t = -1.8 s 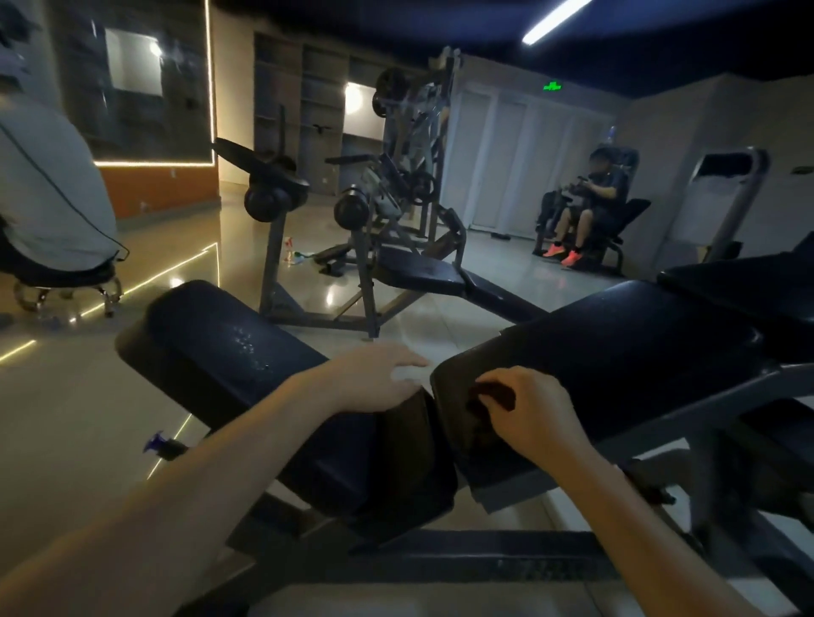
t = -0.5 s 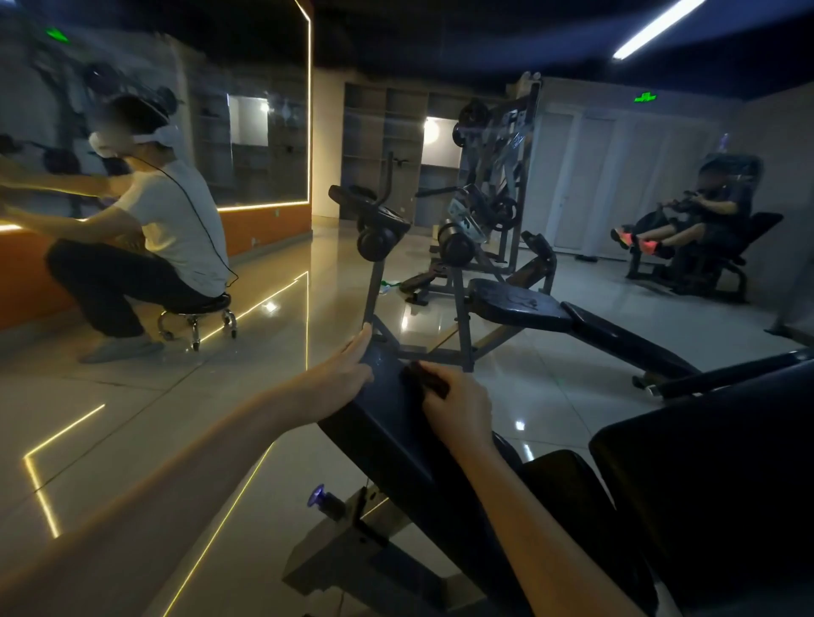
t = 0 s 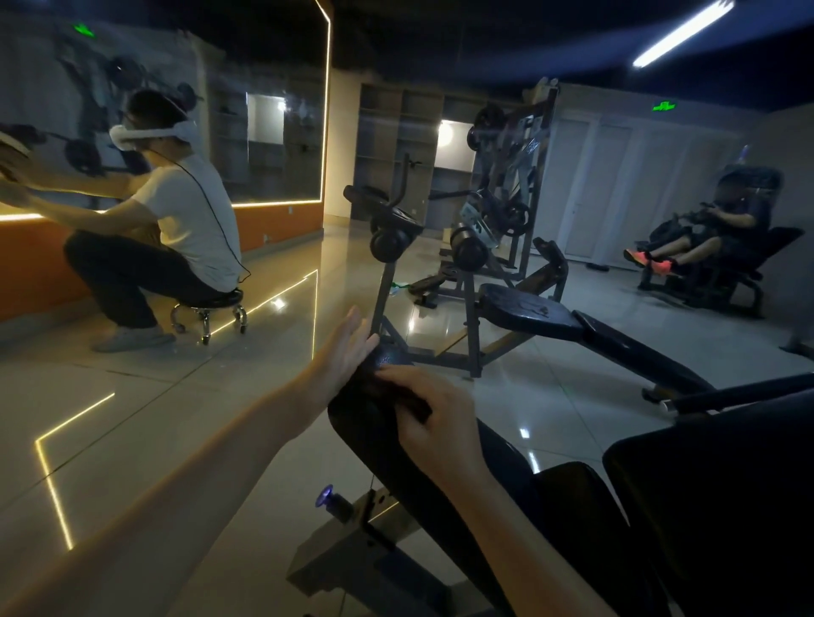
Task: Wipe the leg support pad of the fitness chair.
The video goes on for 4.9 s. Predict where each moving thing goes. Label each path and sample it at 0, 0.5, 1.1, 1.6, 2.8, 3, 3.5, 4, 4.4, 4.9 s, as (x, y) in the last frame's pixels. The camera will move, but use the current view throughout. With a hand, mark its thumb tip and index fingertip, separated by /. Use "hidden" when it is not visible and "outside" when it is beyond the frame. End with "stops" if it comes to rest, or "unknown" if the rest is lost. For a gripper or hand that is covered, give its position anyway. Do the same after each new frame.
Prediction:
dark reddish-brown cleaning cloth: (402, 398) (407, 419) (408, 362) (462, 401) (527, 455) (529, 478) (512, 449) (510, 443) (414, 421) (544, 510)
right hand: (393, 395)/(381, 365) (395, 420)/(384, 382) (397, 362)/(387, 342) (460, 407)/(447, 390) (533, 470)/(515, 444) (532, 492)/(514, 456) (518, 459)/(501, 433) (514, 453)/(495, 433) (418, 424)/(407, 398) (551, 520)/(543, 478)

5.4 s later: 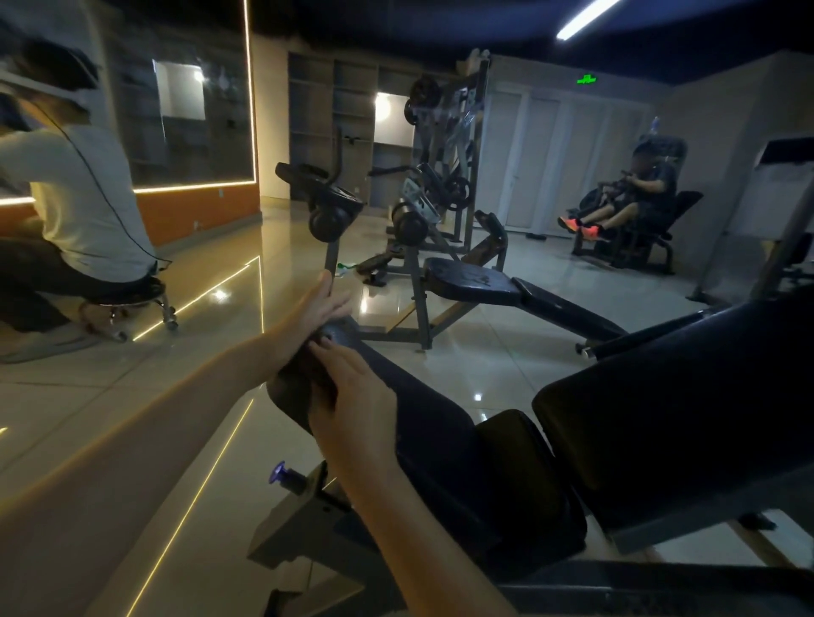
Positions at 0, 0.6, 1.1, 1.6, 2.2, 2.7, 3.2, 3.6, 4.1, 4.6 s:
dark reddish-brown cleaning cloth: (315, 373) (403, 448) (438, 485) (368, 412) (449, 472) (495, 482) (473, 418) (510, 502) (489, 429) (509, 477)
left hand: (329, 280)/(352, 302) (336, 385)/(319, 324) (340, 396)/(372, 384) (347, 406)/(367, 382) (348, 408)/(371, 386) (354, 404)/(371, 385) (347, 411)/(372, 388) (343, 411)/(368, 389) (428, 435)/(434, 417) (438, 439)/(440, 417)
right hand: (312, 380)/(311, 342) (391, 430)/(389, 412) (427, 468)/(426, 441) (358, 398)/(364, 375) (444, 464)/(447, 433) (498, 476)/(485, 447) (475, 430)/(470, 401) (516, 512)/(488, 466) (500, 434)/(478, 411) (532, 480)/(492, 457)

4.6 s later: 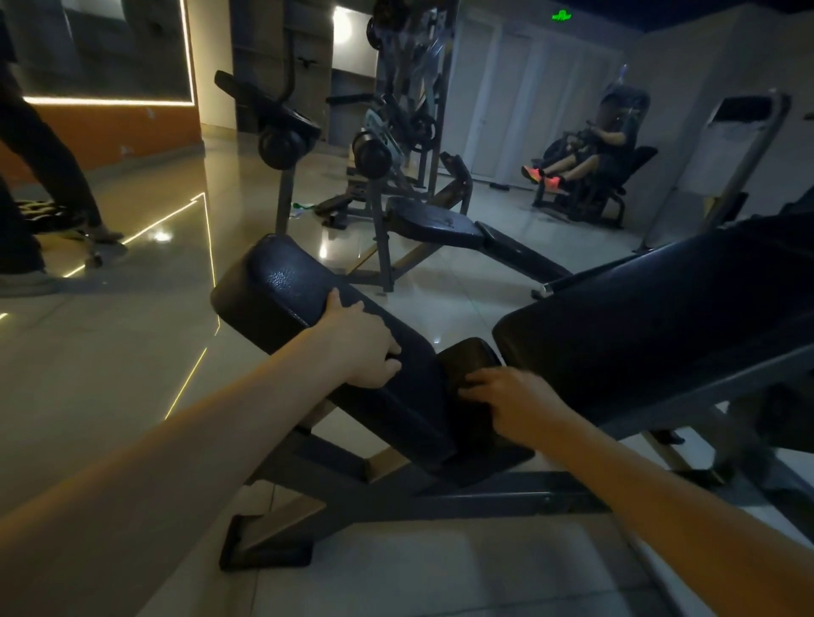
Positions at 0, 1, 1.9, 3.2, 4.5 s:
dark reddish-brown cleaning cloth: (467, 398) (477, 435) (289, 326) (417, 331) (420, 381)
left hand: (400, 360)/(401, 341) (395, 355)/(387, 347) (304, 240)/(305, 253) (348, 276)/(341, 263) (410, 344)/(407, 314)
right hand: (488, 400)/(452, 381) (482, 445)/(462, 417) (294, 330)/(291, 286) (428, 347)/(412, 325) (420, 390)/(410, 344)

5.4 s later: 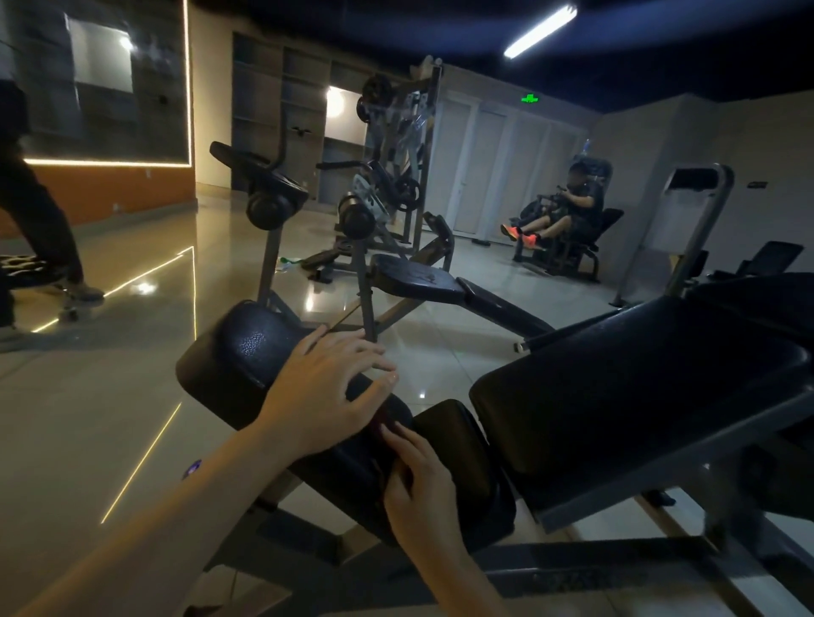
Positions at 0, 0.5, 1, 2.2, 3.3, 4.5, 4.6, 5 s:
dark reddish-brown cleaning cloth: (388, 445) (408, 434) (427, 423) (662, 350) outside outside outside outside
left hand: (394, 372)/(399, 359) (381, 382)/(387, 339) (425, 415)/(443, 383) (666, 371)/(657, 340) outside outside outside unknown

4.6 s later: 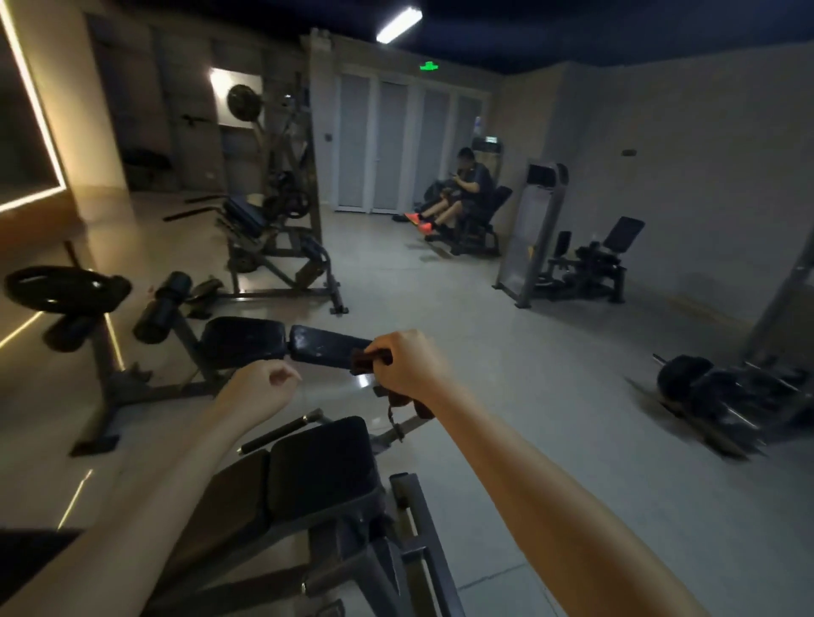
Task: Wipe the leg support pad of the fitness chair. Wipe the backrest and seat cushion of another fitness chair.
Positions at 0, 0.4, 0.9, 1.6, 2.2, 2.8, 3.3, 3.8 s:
dark reddish-brown cleaning cloth: (385, 375) (471, 411) (652, 415) (704, 347) (655, 298) (625, 281) (517, 273) (461, 264)
left hand: (296, 374)/(305, 380) (374, 431)/(382, 435) (521, 442)/(523, 444) (604, 370)/(599, 371) (588, 328)/(582, 332) (571, 305)/(567, 308) (487, 286)/(486, 293) (434, 280)/(447, 279)
right hand: (383, 357)/(365, 351) (460, 389)/(439, 383) (651, 398)/(624, 392) (706, 332)/(682, 328) (657, 291)/(641, 290) (625, 275)/(615, 276) (515, 268)/(505, 267) (459, 258)/(448, 258)

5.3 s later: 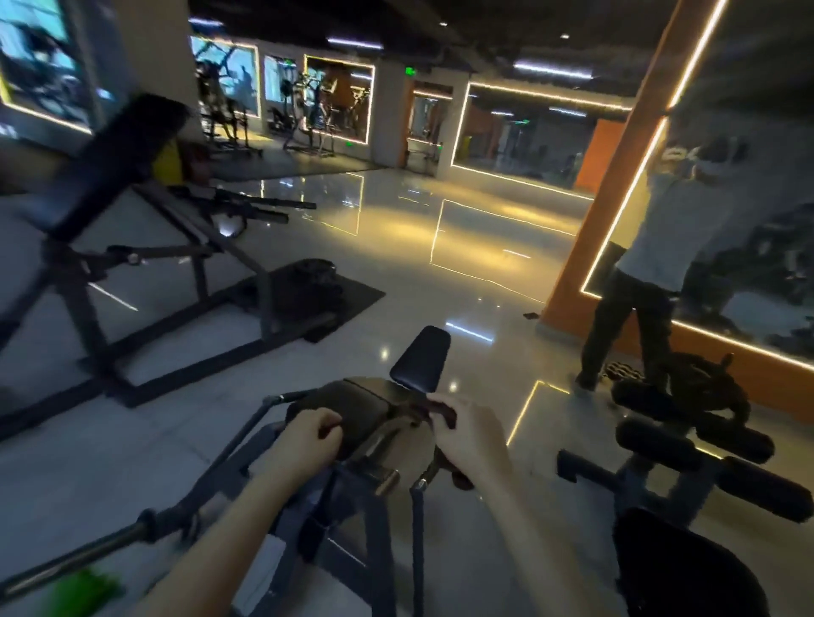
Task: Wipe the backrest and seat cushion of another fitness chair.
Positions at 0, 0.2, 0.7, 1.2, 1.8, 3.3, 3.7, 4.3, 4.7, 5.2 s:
dark reddish-brown cleaning cloth: (439, 426) (469, 427) (456, 411) (421, 385) (376, 401) (351, 430) (360, 425) (364, 420) (348, 440) (378, 415)
left hand: (338, 430)/(344, 420) (354, 448)/(352, 436) (359, 447)/(351, 433) (354, 429)/(341, 416) (338, 422)/(332, 410) (331, 419)/(324, 409) (342, 422)/(329, 408) (344, 423)/(334, 410) stops
right hand: (436, 413)/(425, 394) (460, 414)/(448, 397) (446, 403)/(439, 390) (418, 392)/(411, 382) (375, 406)/(371, 397) (367, 433)/(354, 425) (373, 429)/(363, 421) (379, 425)/(368, 421) (349, 460)/(348, 446) (377, 424)/(377, 417)

